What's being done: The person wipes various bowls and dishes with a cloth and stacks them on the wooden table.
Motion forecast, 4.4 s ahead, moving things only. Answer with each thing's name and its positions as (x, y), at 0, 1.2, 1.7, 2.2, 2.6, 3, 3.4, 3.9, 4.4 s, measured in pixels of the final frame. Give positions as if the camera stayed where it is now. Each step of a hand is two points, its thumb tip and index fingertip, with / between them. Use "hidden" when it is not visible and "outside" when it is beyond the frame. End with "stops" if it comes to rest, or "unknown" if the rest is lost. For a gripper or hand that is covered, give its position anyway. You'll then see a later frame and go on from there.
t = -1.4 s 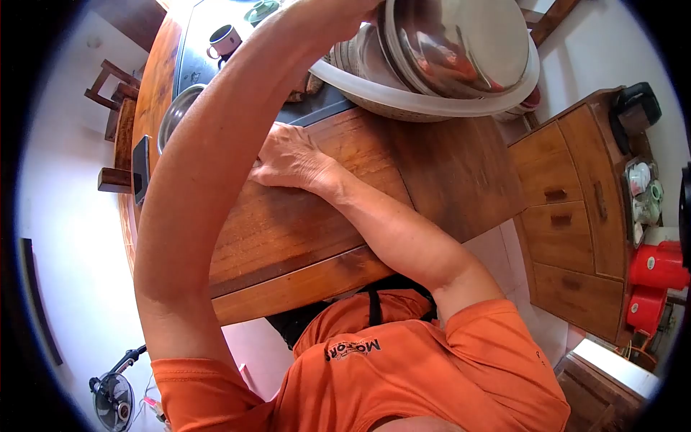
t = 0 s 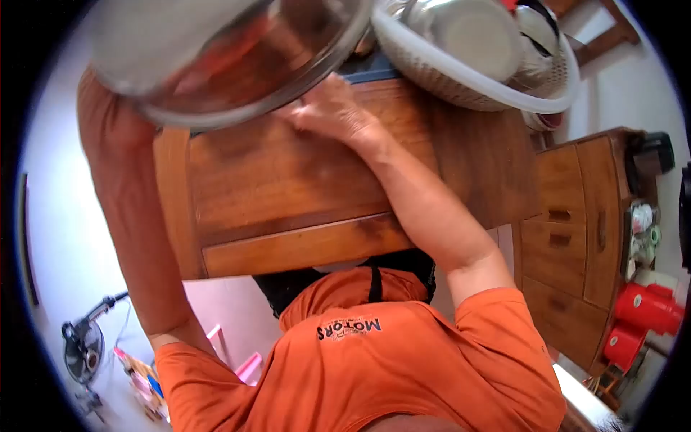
nested steel bowls: (227, 49) (143, 186) (145, 170) (149, 51) (200, 41) (198, 42) (201, 41) (221, 37) (221, 37)
left hand: (145, 66)/(134, 51) (147, 167)/(145, 174) (119, 155)/(131, 155) (157, 35)/(163, 44) (233, 52)/(219, 56) (228, 60)/(216, 62) (246, 71)/(227, 56) outside outside
right hand: (276, 109)/(288, 82) (271, 110)/(281, 71) stops

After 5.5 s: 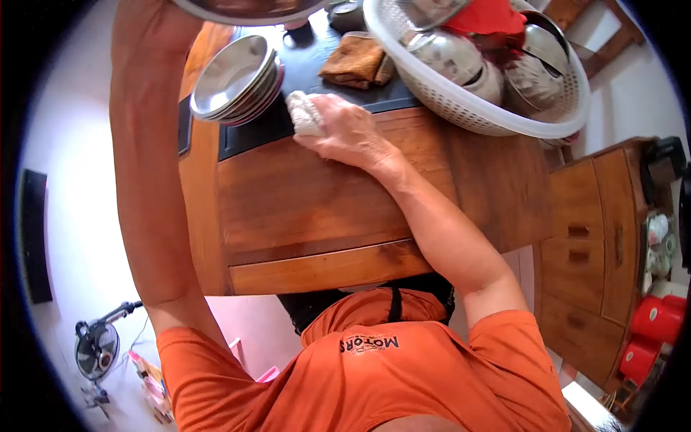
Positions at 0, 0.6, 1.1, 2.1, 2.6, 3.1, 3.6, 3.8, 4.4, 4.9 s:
shallow steel bowl: (248, 6) (234, 66) (227, 67) (237, 62) stops
deep steel bowl: (432, 11) (432, 11) (432, 11) hidden hidden hidden hidden hidden outside (208, 19)

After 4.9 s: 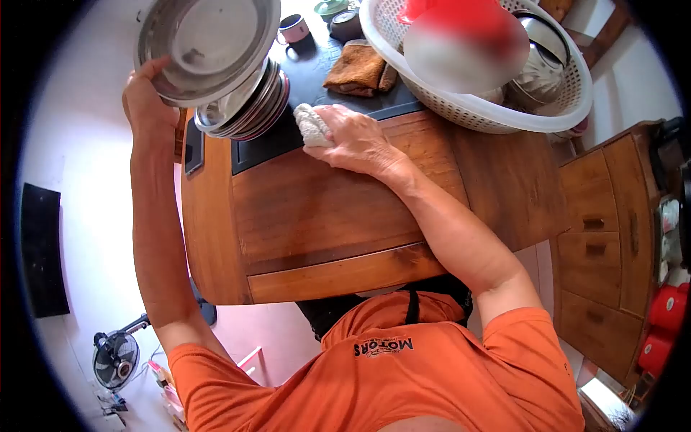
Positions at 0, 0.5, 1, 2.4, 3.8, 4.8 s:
deep steel bowl: (208, 41) (207, 85) (227, 86) stops
red plastic bowl: (456, 18) (456, 18) (456, 18) (466, 14) (214, 199) (217, 195)
left hand: (159, 62)/(159, 58) (174, 101)/(178, 99) (197, 104)/(201, 95) (481, 25)/outside (165, 221)/(176, 205) (178, 232)/(191, 219)

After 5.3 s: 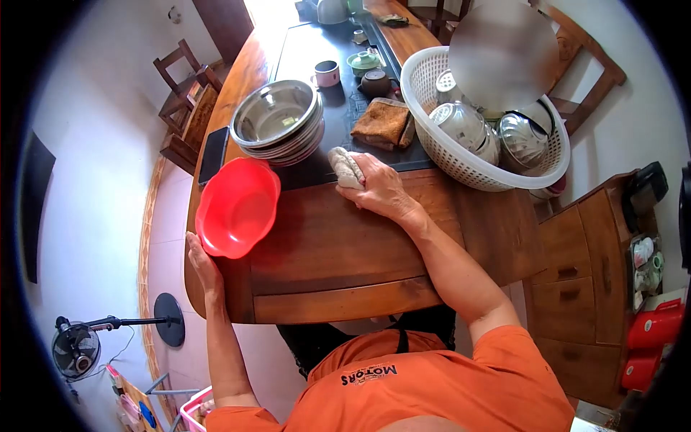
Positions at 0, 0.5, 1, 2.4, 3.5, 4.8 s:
left hand: (185, 236)/(212, 229) (186, 234)/(211, 227) (158, 267)/(169, 265) (219, 408)/outside (216, 415)/outside (218, 425)/outside

